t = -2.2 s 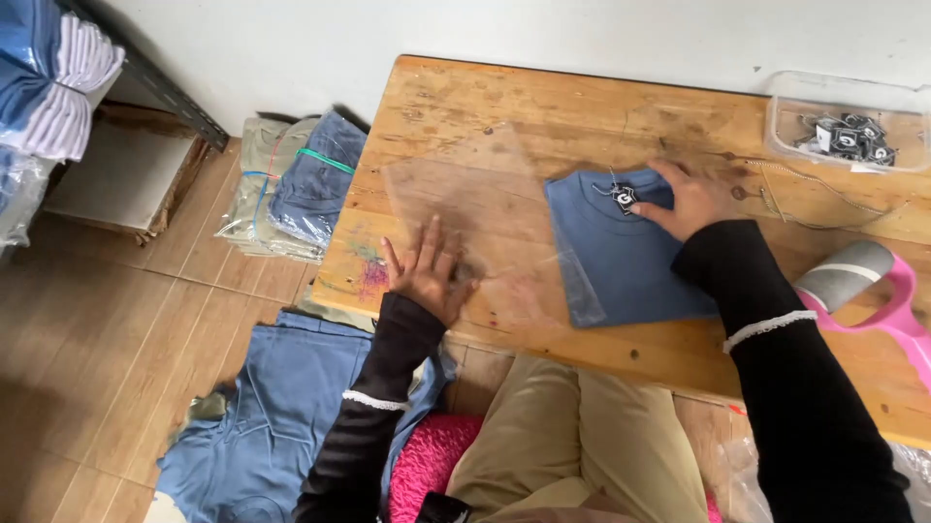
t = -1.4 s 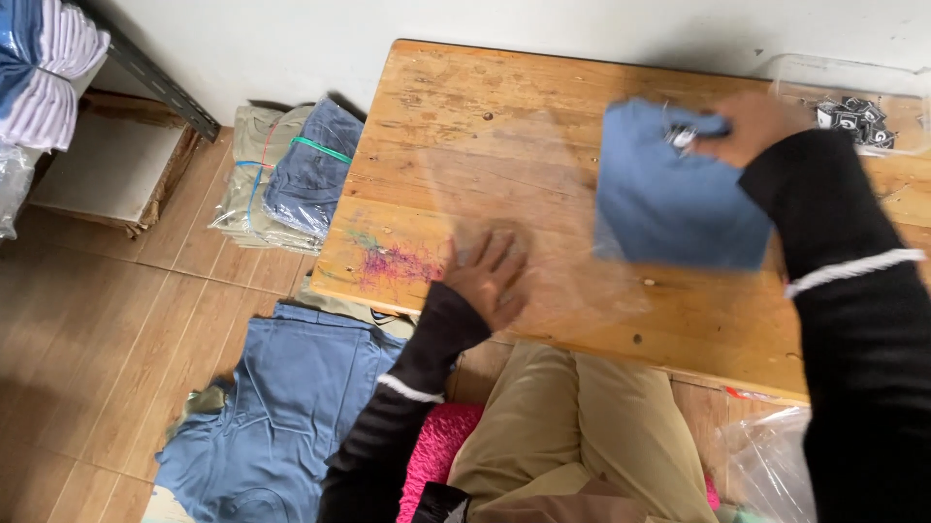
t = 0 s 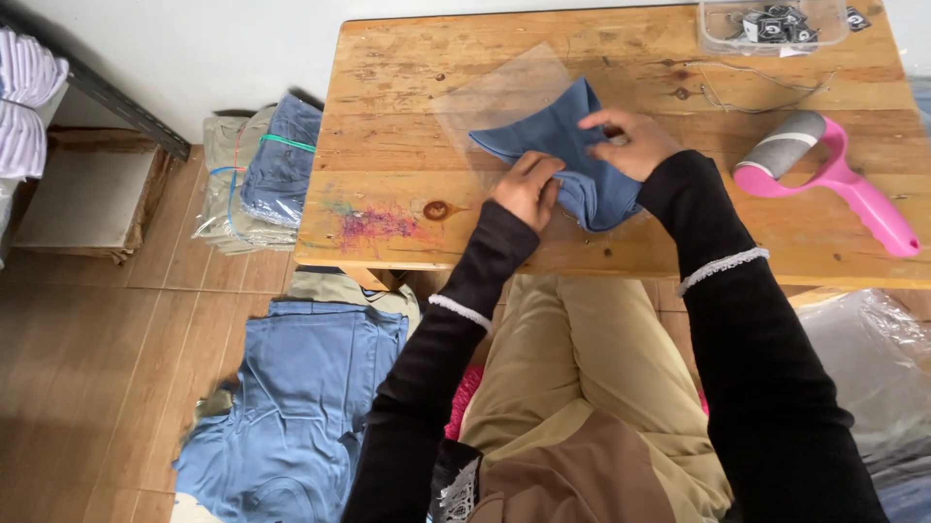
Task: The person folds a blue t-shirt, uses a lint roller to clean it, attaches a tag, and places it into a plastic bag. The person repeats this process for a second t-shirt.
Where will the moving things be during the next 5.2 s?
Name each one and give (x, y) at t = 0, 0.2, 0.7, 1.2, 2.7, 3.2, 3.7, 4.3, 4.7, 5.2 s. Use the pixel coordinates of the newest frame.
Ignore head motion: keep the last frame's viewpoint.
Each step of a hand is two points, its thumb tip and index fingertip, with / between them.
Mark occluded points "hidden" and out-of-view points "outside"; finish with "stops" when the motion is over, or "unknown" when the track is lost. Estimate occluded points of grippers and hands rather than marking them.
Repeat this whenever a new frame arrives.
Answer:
folded blue t-shirt with tag: (567, 153) (570, 152) (769, 193) (789, 274) (666, 226) (695, 309) (735, 326) (629, 178) (519, 159) (500, 162)
clear plastic bag: (509, 105) (509, 105) (544, 152) (544, 147) (535, 142) (601, 183) (634, 211) (585, 100) (449, 116) (426, 112)
left hand: (559, 180)/(565, 167) (566, 161)/(569, 144) (584, 239)/(564, 208) (566, 223)/(558, 222) (564, 207)/(557, 211) (614, 241)/(612, 243) (687, 292)/(671, 291) (656, 275)/(560, 188) (515, 211)/(498, 170) (491, 242)/(476, 213)
right hand: (587, 152)/(584, 126) (566, 175)/(575, 154) (806, 255)/(801, 232) (816, 346)/(817, 323) (693, 270)/(701, 246) (748, 376)/(725, 343) (749, 373)/(739, 344) (663, 236)/(640, 206) (546, 192)/(538, 159) (511, 218)/(480, 208)

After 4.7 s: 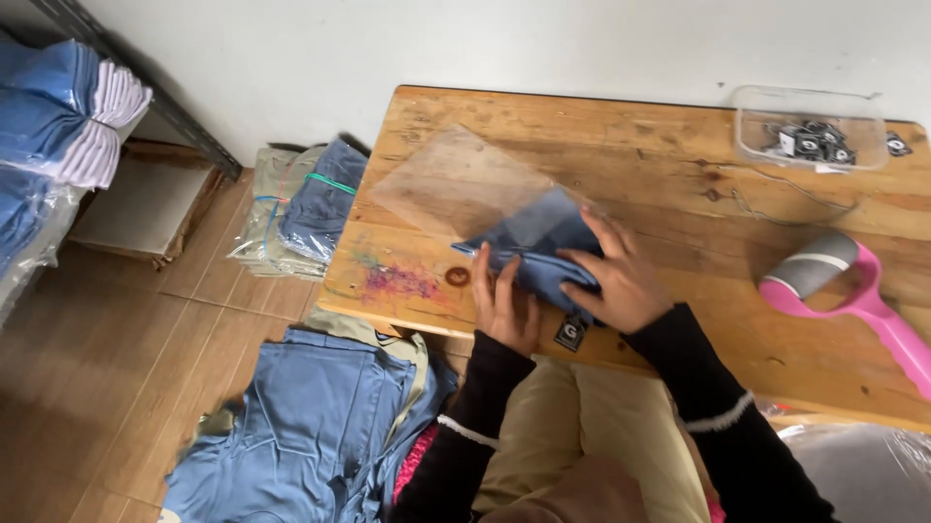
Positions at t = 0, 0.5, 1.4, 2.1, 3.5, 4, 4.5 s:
folded blue t-shirt with tag: (541, 250) (523, 248) (619, 276) (572, 212) (621, 222) (647, 230) (641, 218)
clear plastic bag: (480, 196) (457, 185) (609, 195) (518, 172) (642, 181) (664, 263) (667, 254)
left hand: (531, 296)/(519, 258) (504, 320)/(493, 291) (555, 284)/(551, 264) (561, 270)/(549, 255) (538, 104)/(531, 63) (600, 210)/(610, 185) (658, 277)/(649, 217)
right hand: (564, 283)/(559, 251) (526, 305)/(498, 289) (666, 293)/(665, 279) (570, 245)/(560, 222) (820, 88)/(811, 86) (841, 339)/(843, 318) (706, 338)/(699, 311)

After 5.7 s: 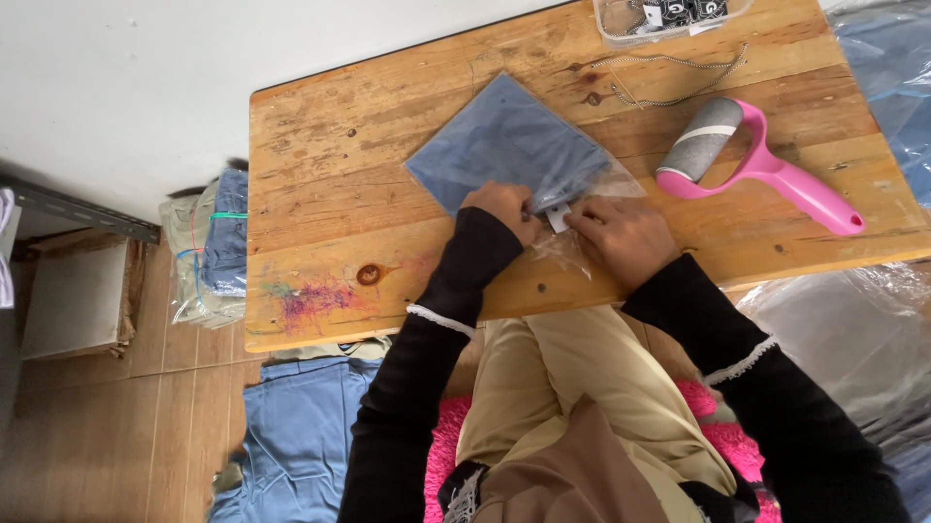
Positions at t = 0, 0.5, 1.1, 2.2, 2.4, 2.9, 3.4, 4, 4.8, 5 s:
folded blue t-shirt with tag: (506, 153) (504, 155) (526, 174) (525, 189) (527, 184) (528, 190) (635, 282) outside outside outside
clear plastic bag: (527, 174) (531, 183) (541, 210) (523, 199) (528, 190) (528, 197) (637, 288) outside outside outside
left hand: (532, 221)/(524, 218) (561, 196)/(540, 165) (528, 329)/(546, 298) (506, 238)/(490, 203) (533, 260)/(531, 217) (512, 284)/(504, 230) (571, 349)/(576, 303) outside outside outside
right hand: (574, 224)/(578, 223) (581, 225)/(579, 213) (652, 311)/(634, 266) (602, 203)/(619, 175) (597, 203)/(618, 165) (547, 281)/(542, 206) (688, 322)/(681, 294) outside outside outside

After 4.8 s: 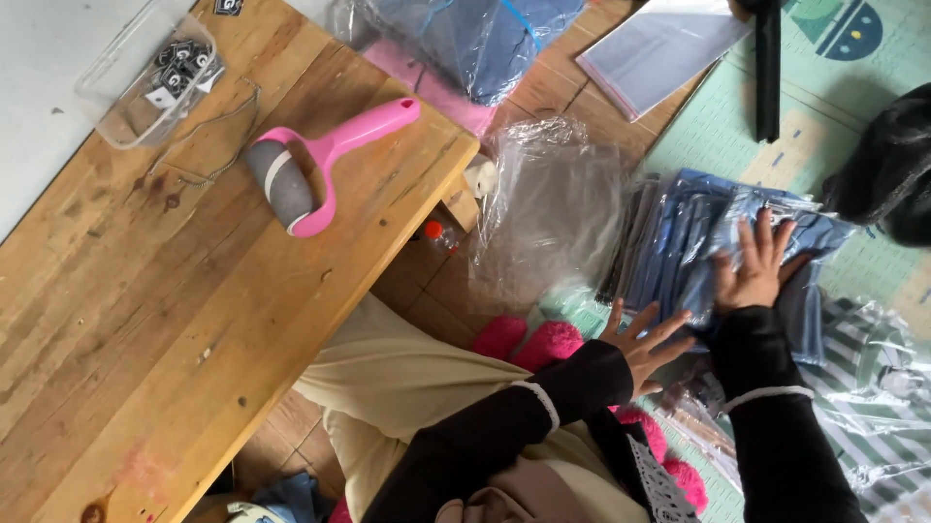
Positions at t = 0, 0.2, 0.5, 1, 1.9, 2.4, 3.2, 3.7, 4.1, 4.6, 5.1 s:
folded blue t-shirt with tag: (771, 261) (845, 261) (807, 260) hidden hidden hidden hidden hidden hidden hidden hidden
clear plastic bag: (771, 261) (846, 260) (809, 258) hidden hidden hidden hidden hidden hidden hidden hidden
blue t-shirt: (291, 500) (291, 500) (291, 500) (291, 500) outside outside (136, 357) (142, 344) stops
pink lint roller: (320, 163) (320, 163) (320, 163) (320, 163) (320, 163) (320, 163) (320, 163) (320, 163) (320, 163) (293, 239) (91, 474)
left hand: (655, 390)/(690, 338) (617, 394)/(652, 343) (520, 416)/(535, 362) outside outside outside outside (57, 391)/outside outside/(43, 497) outside outside
right hand: (727, 256)/(745, 221) (809, 267)/(823, 261) (792, 231)/(804, 215) (439, 372)/(413, 343) outside outside (7, 259)/outside (153, 372)/(99, 320) (257, 262)/(138, 219) (254, 368)/(201, 329) outside

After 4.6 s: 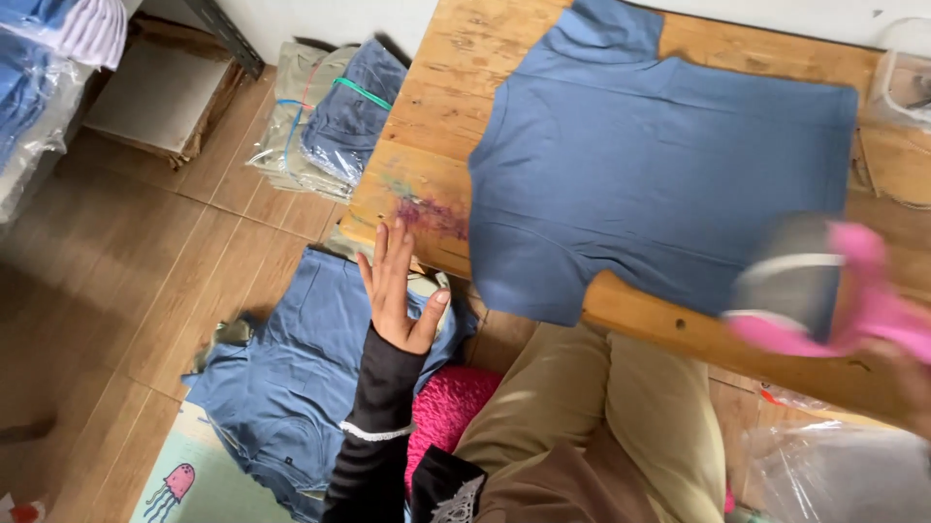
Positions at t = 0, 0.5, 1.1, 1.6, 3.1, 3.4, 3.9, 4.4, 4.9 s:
blue t-shirt: (647, 174) (647, 174) (612, 177) (627, 172) (663, 194) (642, 189) (651, 197) (655, 187) (649, 193)
pink lint roller: (836, 291) (538, 202) (631, 75) (690, 109) outside outside stops
left hand: (443, 290)/(410, 236) (492, 250)/(412, 188) (533, 259)/(534, 213) (546, 267)/(544, 219) (498, 281)/(469, 264) (471, 294)/(459, 287) (473, 232)/(487, 218) (507, 252)/(514, 223) (540, 263)/(537, 205)
right hand: (761, 342)/(773, 273) (562, 220)/(541, 189) (647, 81)/(657, 41) (719, 118)/(720, 75) outside (768, 384)/(790, 342) (833, 342)/(830, 318) (760, 355)/(771, 299) (699, 324)/(704, 269)

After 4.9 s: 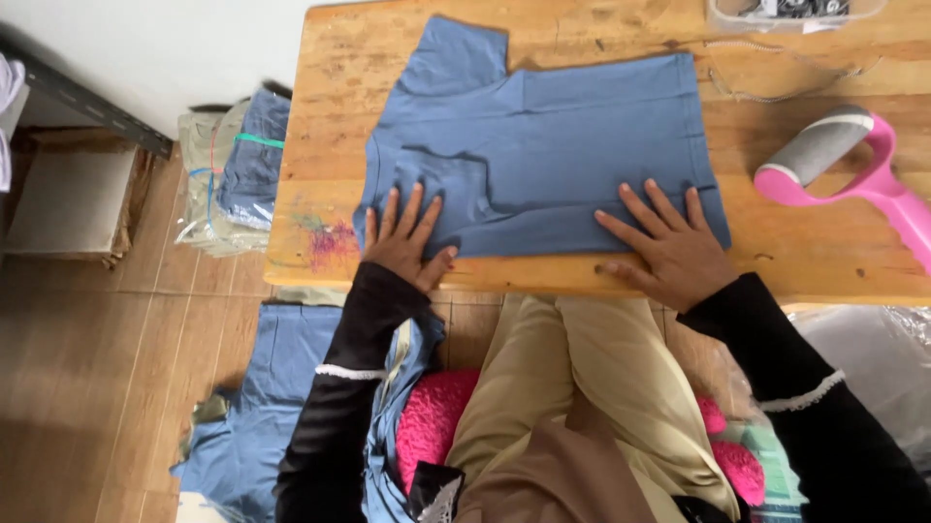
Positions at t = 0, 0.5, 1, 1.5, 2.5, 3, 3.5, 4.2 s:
blue t-shirt: (531, 160) (544, 160) (555, 155) (558, 166) stops
left hand: (455, 255)/(438, 201) (476, 288)/(460, 224) (542, 326)/(533, 256) (781, 443)/(806, 349) unknown
right hand: (608, 267)/(599, 215) (636, 279)/(633, 224) (653, 291)/(655, 236) (885, 344)/outside (779, 312)/(839, 266) (887, 322)/outside (904, 359)/outside (634, 276)/(645, 213)

